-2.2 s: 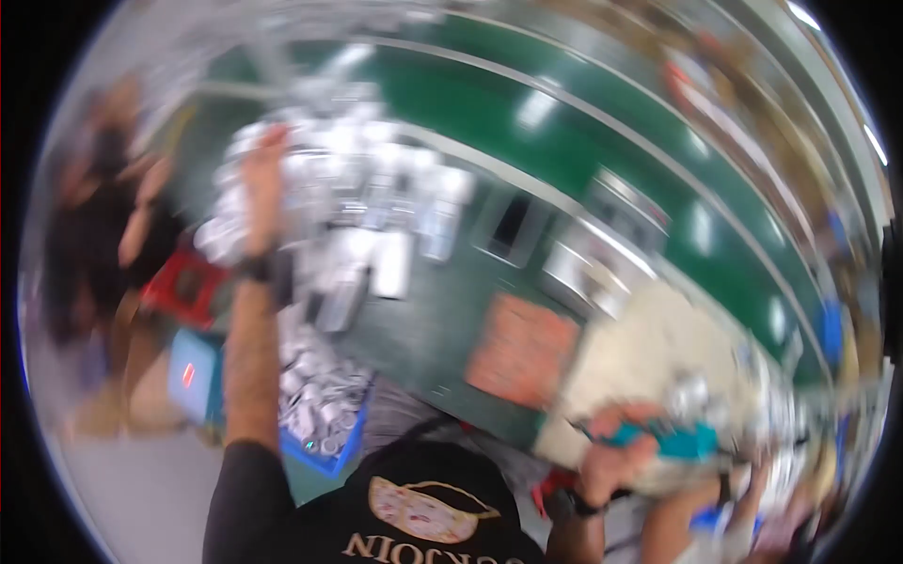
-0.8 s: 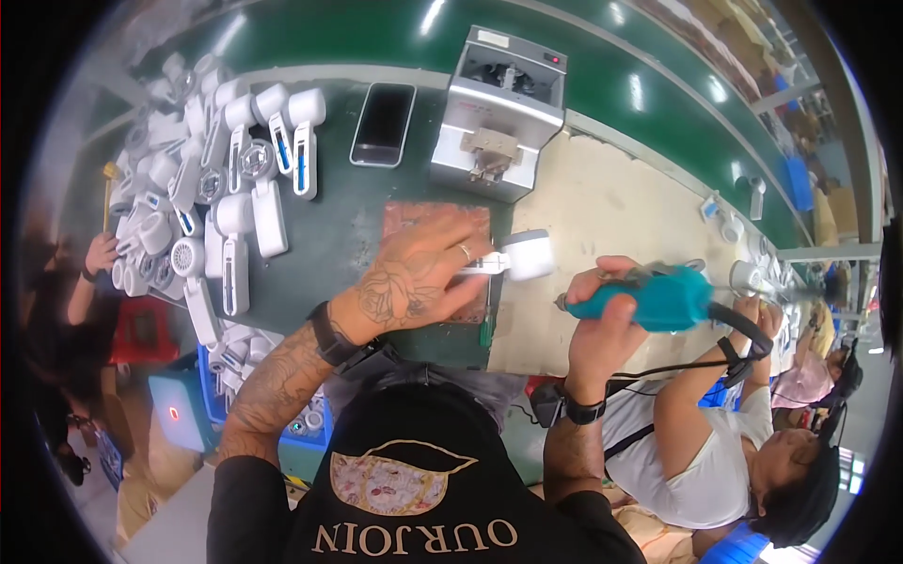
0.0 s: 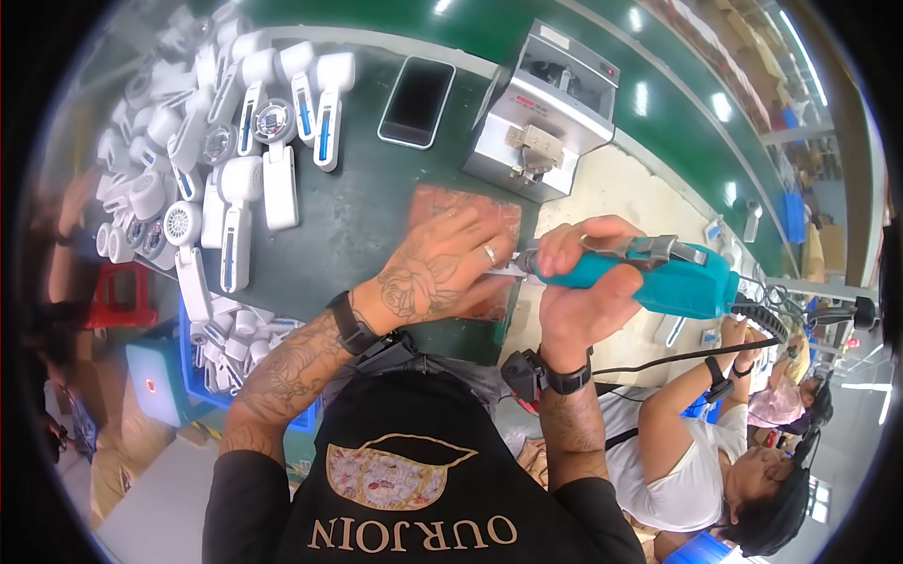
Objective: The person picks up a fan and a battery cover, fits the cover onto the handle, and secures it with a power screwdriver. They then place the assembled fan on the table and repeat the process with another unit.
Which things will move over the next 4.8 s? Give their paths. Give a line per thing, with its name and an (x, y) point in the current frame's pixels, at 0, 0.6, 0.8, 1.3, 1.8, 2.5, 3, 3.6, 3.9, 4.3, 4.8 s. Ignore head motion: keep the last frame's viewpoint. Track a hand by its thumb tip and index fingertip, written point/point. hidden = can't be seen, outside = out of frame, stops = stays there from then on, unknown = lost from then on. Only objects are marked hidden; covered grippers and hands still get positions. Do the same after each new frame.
teal power screwdriver: (646, 276) (644, 269) (675, 268) (642, 132) (649, 208) (633, 190) (634, 127) (646, 244) (631, 245) (630, 242) (658, 355)
white handheld fan: (505, 265) (506, 265) (518, 259) (512, 244) (513, 247) (514, 248) (508, 244) (512, 247) (513, 250) (507, 255) (152, 105)
left hand: (493, 286)/(503, 248) (497, 283)/(505, 247) (504, 272)/(508, 241) (504, 265)/(513, 221) (504, 263)/(512, 225) (503, 262)/(512, 218) (495, 253)/(508, 220) (496, 257)/(510, 223) (496, 256)/(512, 226) (486, 272)/(508, 238) (158, 133)/(152, 115)
right hand: (642, 291)/(588, 218) (641, 282)/(586, 209) (683, 269)/(623, 191) (612, 107)/(583, 111) (621, 185)/(585, 172) (602, 171)/(572, 175) (595, 104)/(570, 109) (619, 233)/(581, 207) (599, 236)/(573, 226) (605, 233)/(578, 218) (681, 369)/(629, 313)

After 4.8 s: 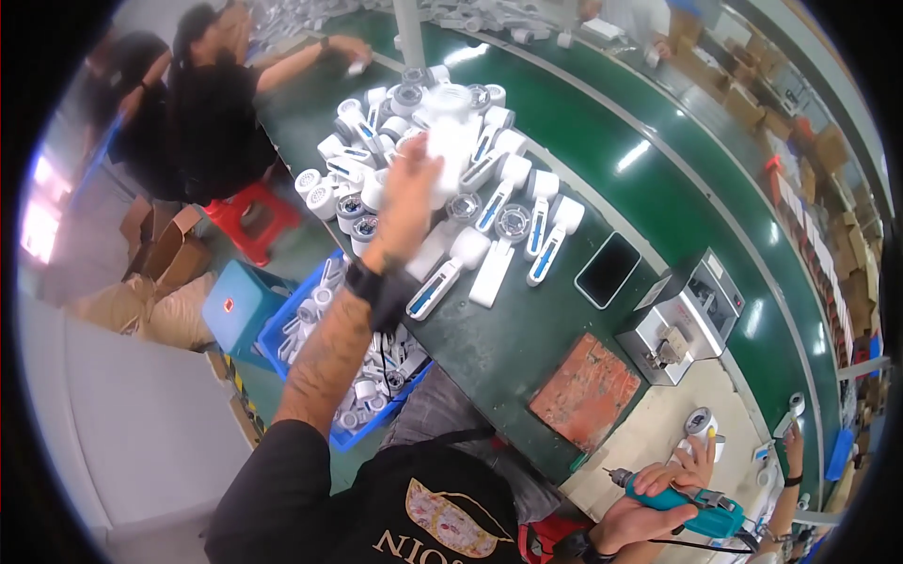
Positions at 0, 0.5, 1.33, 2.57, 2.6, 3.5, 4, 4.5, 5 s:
teal power screwdriver: (687, 505) (655, 518) (649, 542) (699, 480) (700, 477) (701, 450) (704, 450) (706, 450) (745, 392)
white handheld fan: hidden hidden (695, 431) (619, 423) (619, 423) (610, 423) (608, 422) (611, 423) (619, 421)
left hand: (441, 162)/(434, 140) (632, 354)/(631, 341) (693, 465)/(684, 449) (604, 432)/(616, 414) (604, 432)/(617, 414) (601, 429)/(609, 412) (600, 432)/(614, 404) stops
right hand: (699, 516)/(680, 472) (633, 518)/(639, 481) (627, 540)/(634, 503) (692, 488)/(683, 437) (696, 488)/(685, 434) (697, 454)/(682, 404) (695, 453)/(681, 404) (701, 452)/(687, 400) (752, 380)/(724, 347)

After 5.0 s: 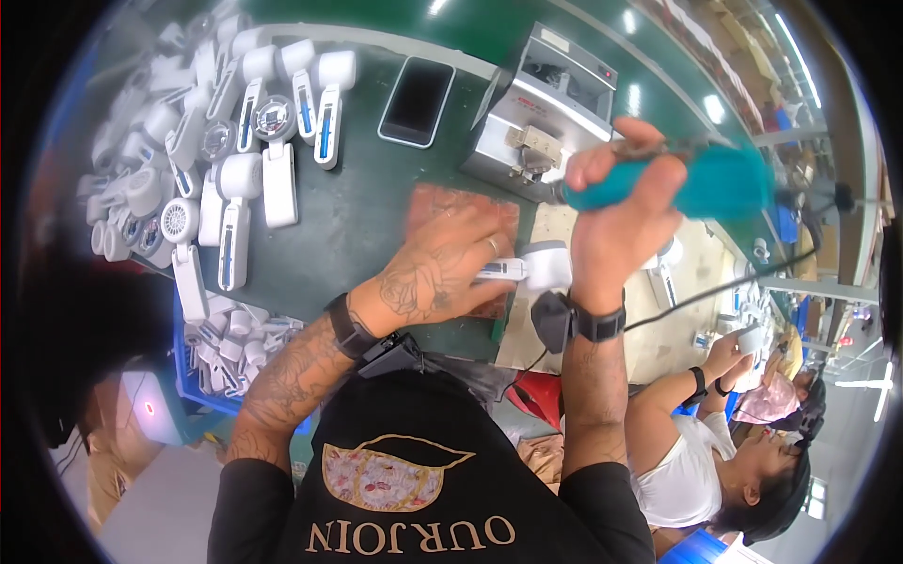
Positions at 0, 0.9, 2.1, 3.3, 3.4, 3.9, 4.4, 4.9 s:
teal power screwdriver: (674, 185) (620, 289) (602, 305) (679, 300) (682, 258) (639, 132) (679, 265) (689, 318)
white handheld fan: (516, 268) (498, 275) (503, 276) (516, 265) (514, 255) (507, 252) (512, 257) (588, 231)
left hand: (503, 284)/(502, 253) (501, 292)/(503, 257) (504, 293)/(508, 258) (506, 281)/(506, 253) (503, 266)/(506, 239) (502, 272)/(510, 216) (504, 281)/(515, 237) (567, 265)/(569, 230)
right hand: (681, 167)/(612, 129) (604, 303)/(559, 222) (585, 327)/(554, 228) (714, 329)/(655, 226) (711, 263)/(645, 187) (612, 99)/(582, 104) (667, 252)/(645, 214) (672, 307)/(680, 280)

